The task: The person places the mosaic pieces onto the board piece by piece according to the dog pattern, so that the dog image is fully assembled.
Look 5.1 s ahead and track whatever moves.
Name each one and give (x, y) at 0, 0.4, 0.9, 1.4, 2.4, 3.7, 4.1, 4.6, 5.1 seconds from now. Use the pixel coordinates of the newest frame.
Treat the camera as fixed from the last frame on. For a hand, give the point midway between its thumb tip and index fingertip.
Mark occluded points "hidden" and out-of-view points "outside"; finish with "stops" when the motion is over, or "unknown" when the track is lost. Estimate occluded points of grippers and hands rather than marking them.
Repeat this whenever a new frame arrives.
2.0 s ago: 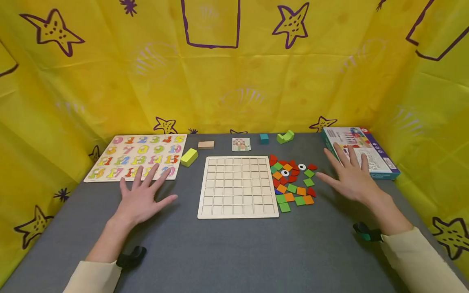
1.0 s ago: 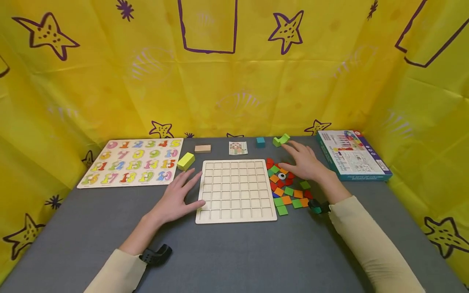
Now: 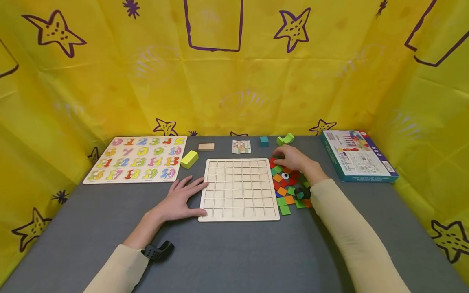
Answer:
red quarter-circle mosaic tile: (273, 160) (273, 161) (273, 160) (269, 155) (236, 160) (222, 164) stops
right hand: (271, 160) (270, 160) (270, 159) (265, 155) (231, 160) (217, 163) (221, 160) (238, 155) (262, 154)

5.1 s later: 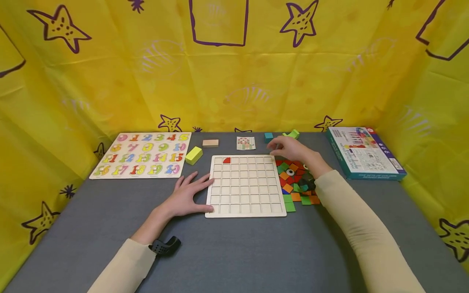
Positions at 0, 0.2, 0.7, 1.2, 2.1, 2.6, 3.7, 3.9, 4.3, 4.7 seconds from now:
red quarter-circle mosaic tile: (297, 163) (297, 163) (297, 163) (297, 163) (296, 161) (291, 156) (252, 157) (250, 159) (245, 160) (252, 158)
right hand: (267, 151) (276, 153) (290, 158) (295, 161) (293, 161) (287, 153) (248, 156) (245, 157) (240, 158) (247, 156)

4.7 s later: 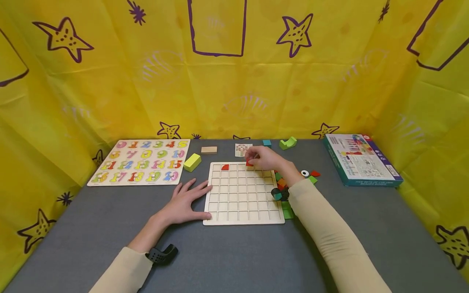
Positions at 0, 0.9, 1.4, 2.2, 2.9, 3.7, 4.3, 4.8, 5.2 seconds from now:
red quarter-circle mosaic tile: (250, 164) (277, 163) stops
orange square mosaic tile: (291, 174) (291, 174) (291, 174) (291, 174) (291, 173) (286, 166) (266, 165) (246, 165) (238, 165)
right hand: (245, 162) (274, 160) (278, 162) (289, 174) (288, 175) (283, 164) (262, 160) (242, 162) (234, 163)

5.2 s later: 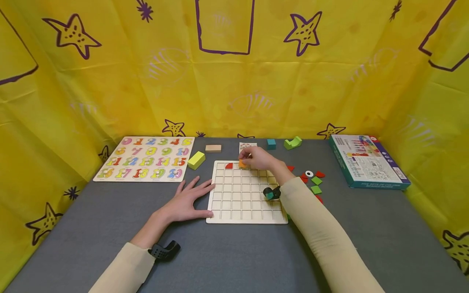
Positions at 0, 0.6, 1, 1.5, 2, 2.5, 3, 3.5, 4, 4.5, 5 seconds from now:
red quarter-circle mosaic tile: (281, 163) (281, 163) (281, 163) (281, 163) (281, 163) (281, 163) (281, 163) (281, 163) (281, 162) (267, 162) (251, 165)
right hand: (238, 162) (232, 163) (231, 165) (242, 161) (266, 159) (285, 163) (283, 163) (278, 163) (277, 160) (263, 159) (247, 162)

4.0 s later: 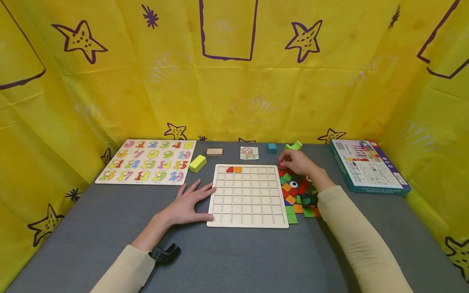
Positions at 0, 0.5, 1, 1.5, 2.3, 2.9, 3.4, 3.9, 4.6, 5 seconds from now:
red quarter-circle mosaic tile: (281, 166) (268, 165) (252, 168) (247, 170) stops
red quarter-circle mosaic tile: (291, 173) (291, 173) (291, 173) (291, 173) (291, 173) (291, 173) (291, 173) (291, 172) (290, 168) (281, 166)
right hand: (278, 164) (264, 163) (248, 165) (241, 167) (250, 164) (269, 166) (285, 168) (288, 173) (289, 167) (279, 165)

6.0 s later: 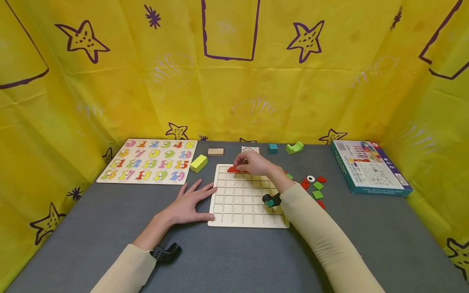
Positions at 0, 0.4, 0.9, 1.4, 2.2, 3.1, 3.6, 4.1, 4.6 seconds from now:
red quarter-circle mosaic tile: (235, 168) (226, 175) (222, 176) stops
right hand: (233, 169) (222, 173) (217, 175) (217, 176) (227, 170) (266, 172) (283, 176) (286, 178) (287, 177)

